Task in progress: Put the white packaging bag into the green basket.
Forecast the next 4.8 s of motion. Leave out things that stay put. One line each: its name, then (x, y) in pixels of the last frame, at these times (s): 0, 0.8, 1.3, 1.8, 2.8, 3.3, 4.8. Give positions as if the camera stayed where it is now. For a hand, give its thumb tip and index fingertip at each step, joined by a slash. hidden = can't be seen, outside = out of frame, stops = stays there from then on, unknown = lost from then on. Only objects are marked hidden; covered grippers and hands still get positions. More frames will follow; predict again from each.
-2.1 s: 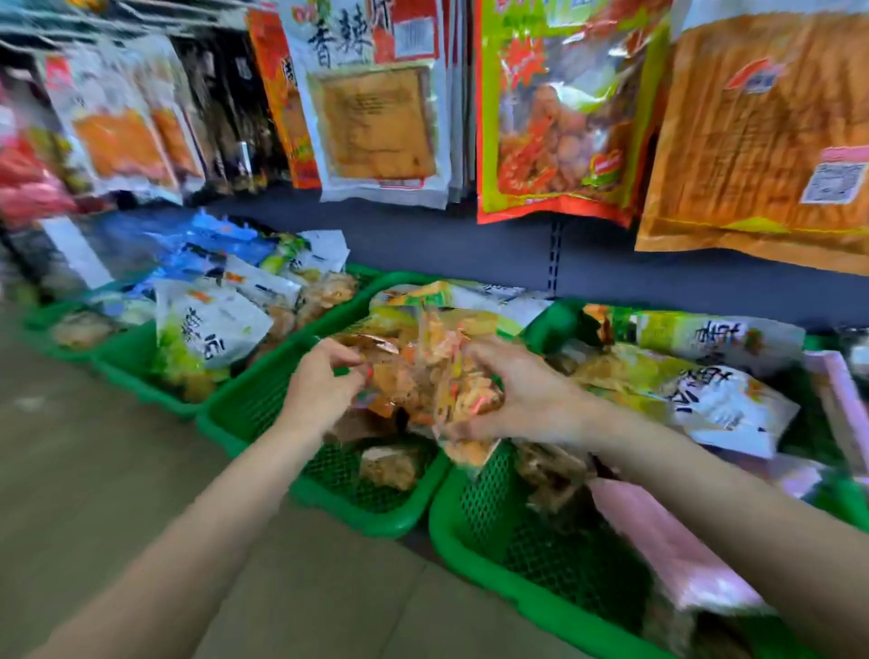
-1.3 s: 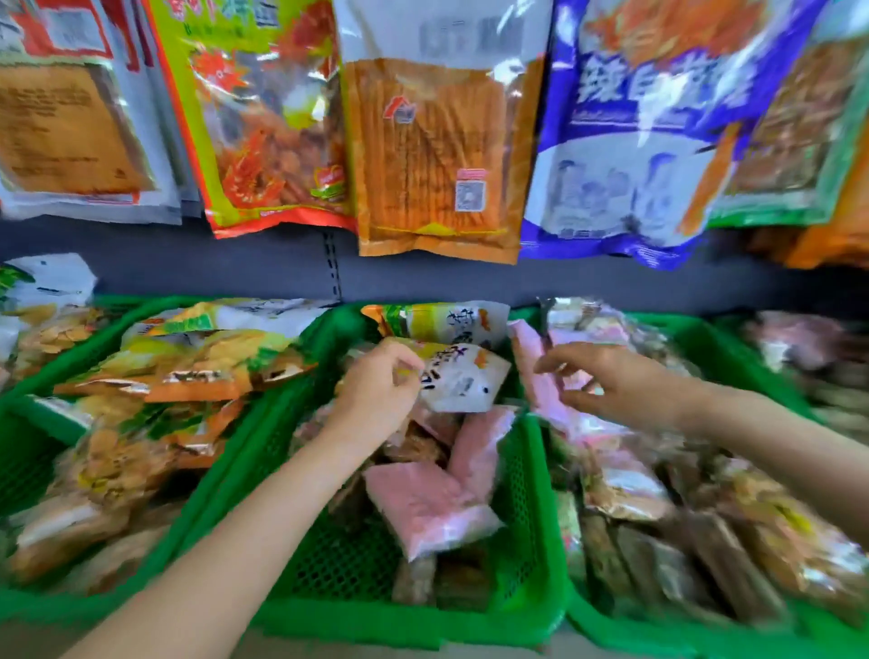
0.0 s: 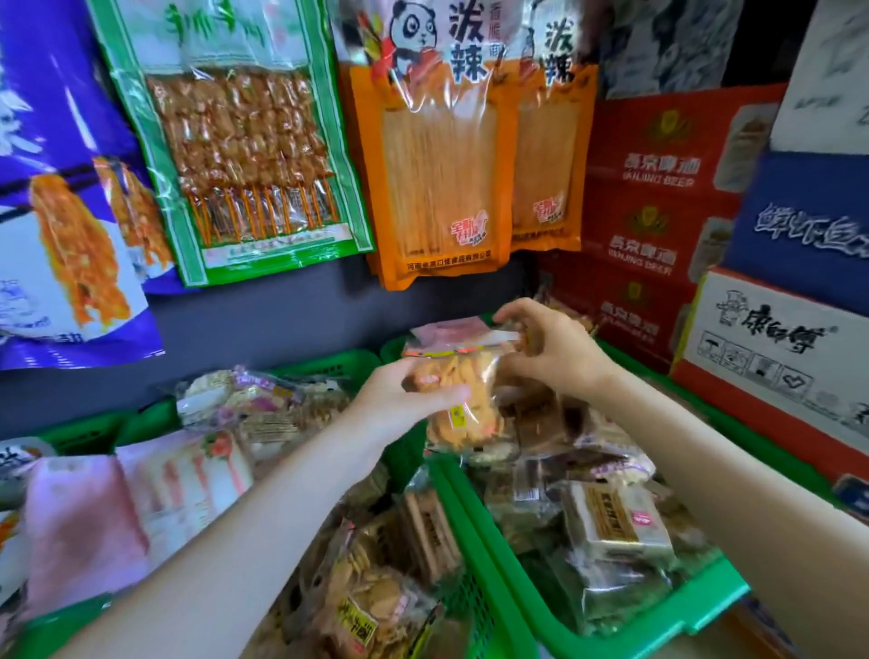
clear bag of round crackers: (459, 397) (441, 405) (184, 475) hidden hidden hidden hidden
clear bag of round crackers: (551, 333) (554, 337) (230, 493) outside outside outside hidden
left hand: (472, 391)/(461, 369) (451, 388)/(443, 385) (202, 448)/(217, 430) unknown
right hand: (502, 361)/(494, 317) (544, 352)/(559, 328) unknown

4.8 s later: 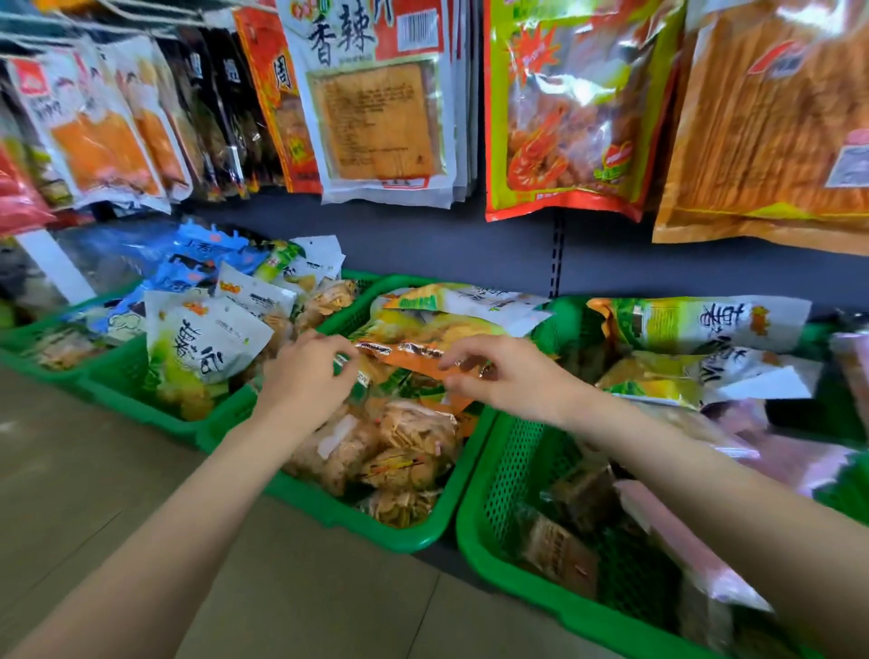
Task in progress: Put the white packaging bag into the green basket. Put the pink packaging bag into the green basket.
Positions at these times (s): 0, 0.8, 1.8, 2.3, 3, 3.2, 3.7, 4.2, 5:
white and yellow chip bag: (706, 376) (706, 376) (706, 376) (677, 375) (647, 385) (607, 333) (535, 323) (662, 417) (288, 275)
white and yellow chip bag: (699, 323) (699, 323) (699, 323) (699, 323) (699, 323) (695, 322) (692, 323) (710, 409) (294, 164)
left hand: (358, 355)/(362, 352) (596, 438)/(612, 374) (398, 367)/(391, 311) (539, 368)/(539, 310) (604, 396)/(602, 351) (587, 364)/(565, 336) (550, 335)/(522, 314) (713, 446)/(665, 356) (266, 314)/(249, 315)
right hand: (442, 379)/(435, 365) (689, 442)/(643, 377) (521, 363)/(514, 352) (661, 366)/(643, 352) (688, 387)/(686, 379) (697, 309)/(696, 275) (754, 326)/(732, 315) (684, 365)/(704, 399) (321, 253)/(317, 247)

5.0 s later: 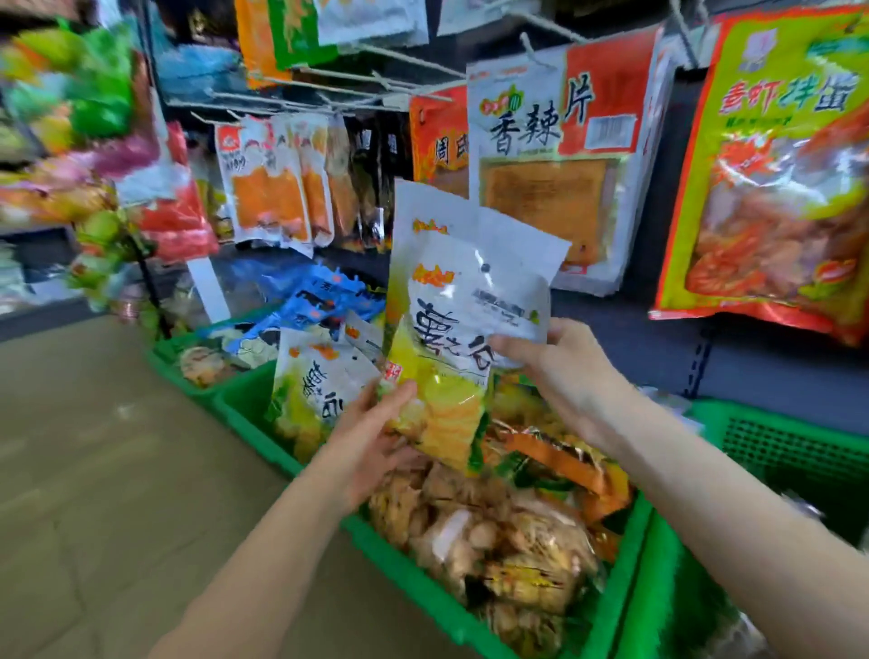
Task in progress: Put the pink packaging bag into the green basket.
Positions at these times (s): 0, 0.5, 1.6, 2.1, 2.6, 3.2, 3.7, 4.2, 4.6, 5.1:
white and yellow chip bag: (445, 353) (324, 339) (318, 406) stops
white and yellow chip bag: (475, 251) (305, 358) stops
clear cracker bag with white label: (442, 360) (442, 360) (423, 358) (557, 417) (541, 500) (562, 539) (542, 517) stops
white, green and orange chip bag: hidden hidden hidden hidden hidden (592, 477) (592, 477) (594, 448) (638, 355) (482, 384)
left hand: (416, 387)/(387, 376) (294, 376)/(281, 343) (331, 407)/(315, 380) (521, 460)/(512, 403) (514, 519)/(515, 458) (569, 565)/(541, 514) (544, 457)/(565, 422) (470, 405)/(530, 399) (559, 374)/(558, 373) (419, 369)/(421, 363)
right hand: (486, 339)/(484, 332) (352, 334)/(356, 345) (439, 360)/(438, 335) (555, 421)/(560, 398) (547, 521)/(534, 462) (569, 404)/(545, 357) (612, 419)/(616, 388) (616, 403)/(609, 379) (696, 335)/(683, 324) (579, 442)/(593, 440)

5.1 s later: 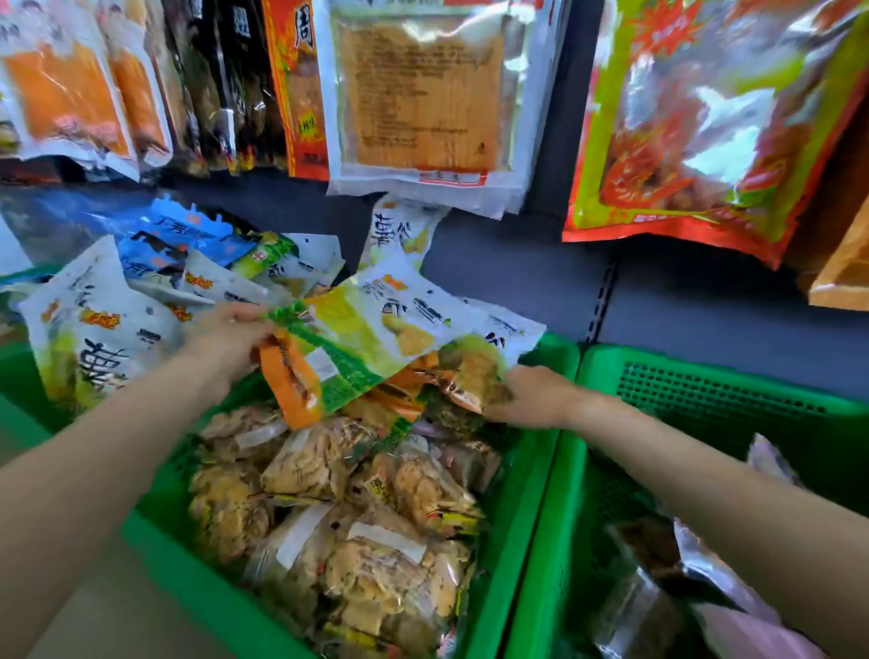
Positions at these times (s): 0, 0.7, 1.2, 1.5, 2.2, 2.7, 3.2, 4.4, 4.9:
white, green and orange chip bag: (360, 337) (333, 334) stops
brown wrapped cake: (468, 462) (484, 448) (668, 502) (624, 509) stops
dark brown wrapped cake: hidden hidden hidden hidden (460, 405) (464, 402) (639, 409) (629, 423) (629, 423)
small brown wrapped cake: hidden hidden hidden hidden hidden hidden (460, 386) (524, 358) (716, 440)
left hand: (278, 321)/(279, 312) (414, 414)/(436, 377) (477, 432)/(519, 415) (475, 468)/(513, 430) (443, 375)/(459, 347) (439, 366)/(451, 341) (439, 370)/(452, 339) (447, 377)/(444, 367) (692, 476)/(695, 446)
right hand: (478, 402)/(495, 398) (468, 438)/(507, 387) (646, 483)/(657, 418) (558, 402)/(539, 390) (465, 442)/(464, 391) (480, 424)/(464, 373) (640, 421)/(618, 366) (537, 370)/(546, 335) outside

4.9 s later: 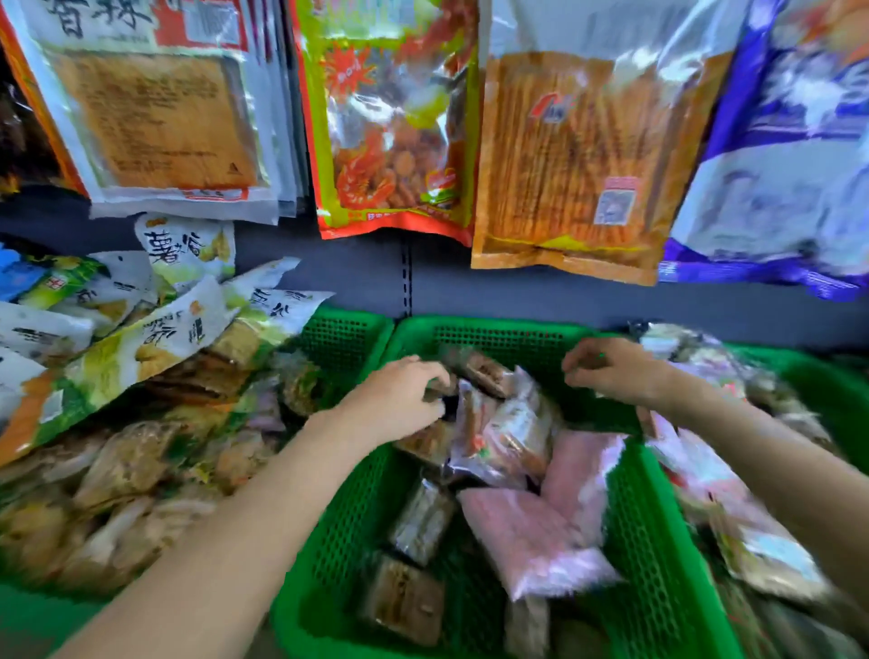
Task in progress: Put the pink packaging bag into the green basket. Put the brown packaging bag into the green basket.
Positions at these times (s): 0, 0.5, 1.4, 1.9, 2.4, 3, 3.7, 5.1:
pink snack bag: (532, 543) (523, 536) (549, 403) (567, 415) (781, 393) outside outside outside
pink snack bag: (581, 476) (581, 518) (549, 466) (548, 473) (784, 460) outside outside outside
pink sandwich cake bag: hidden (735, 431) (731, 442) (693, 411) outside outside outside outside
left hand: (441, 401)/(450, 380) (528, 512)/(487, 476) (582, 387)/(546, 391) (597, 396)/(565, 399) (818, 367)/(765, 383) outside outside unknown
right hand: (559, 379)/(556, 373) (577, 502)/(561, 442) (680, 373)/(693, 360) (684, 402)/(689, 365) outside outside outside outside

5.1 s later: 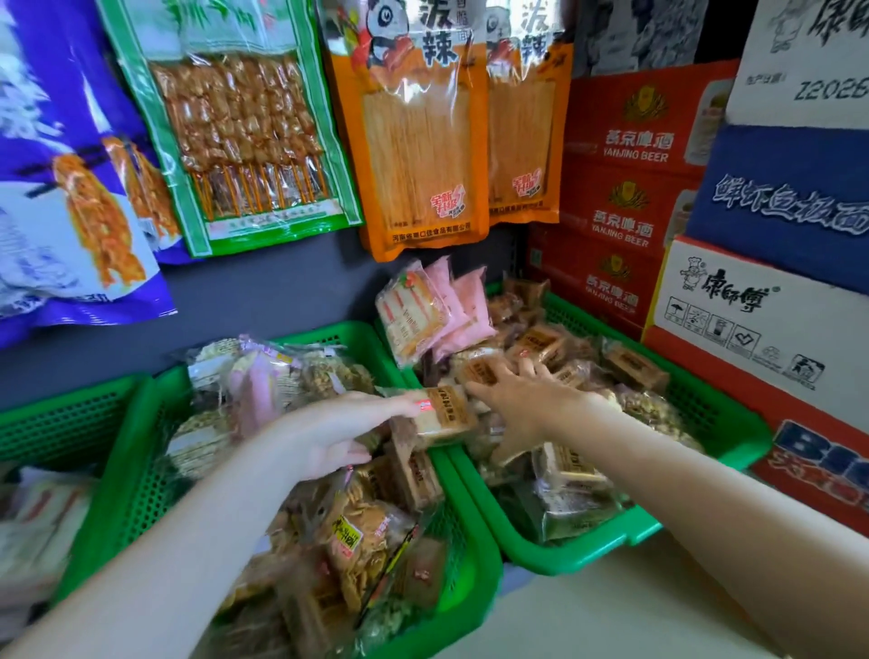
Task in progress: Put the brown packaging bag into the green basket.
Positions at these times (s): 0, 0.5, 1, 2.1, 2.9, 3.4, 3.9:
brown labelled cake packet: (417, 476) (374, 446) (322, 409) hidden hidden hidden hidden
brown cake in clear wrapper: (486, 370) (475, 390) (398, 328) hidden hidden hidden hidden
pale cake packet with brown label: (573, 465) (573, 465) (573, 465) hidden (584, 455) (506, 343) (555, 337)
brown cake in clear wrapper: (539, 345) hidden hidden hidden (540, 358) (606, 305) (608, 351)
right hand: (487, 455)/(455, 373) (479, 429)/(482, 397) (393, 329)/(403, 301) (188, 422)/(192, 409) (534, 398)/(550, 356) (598, 315)/(617, 284) (607, 380)/(599, 318)

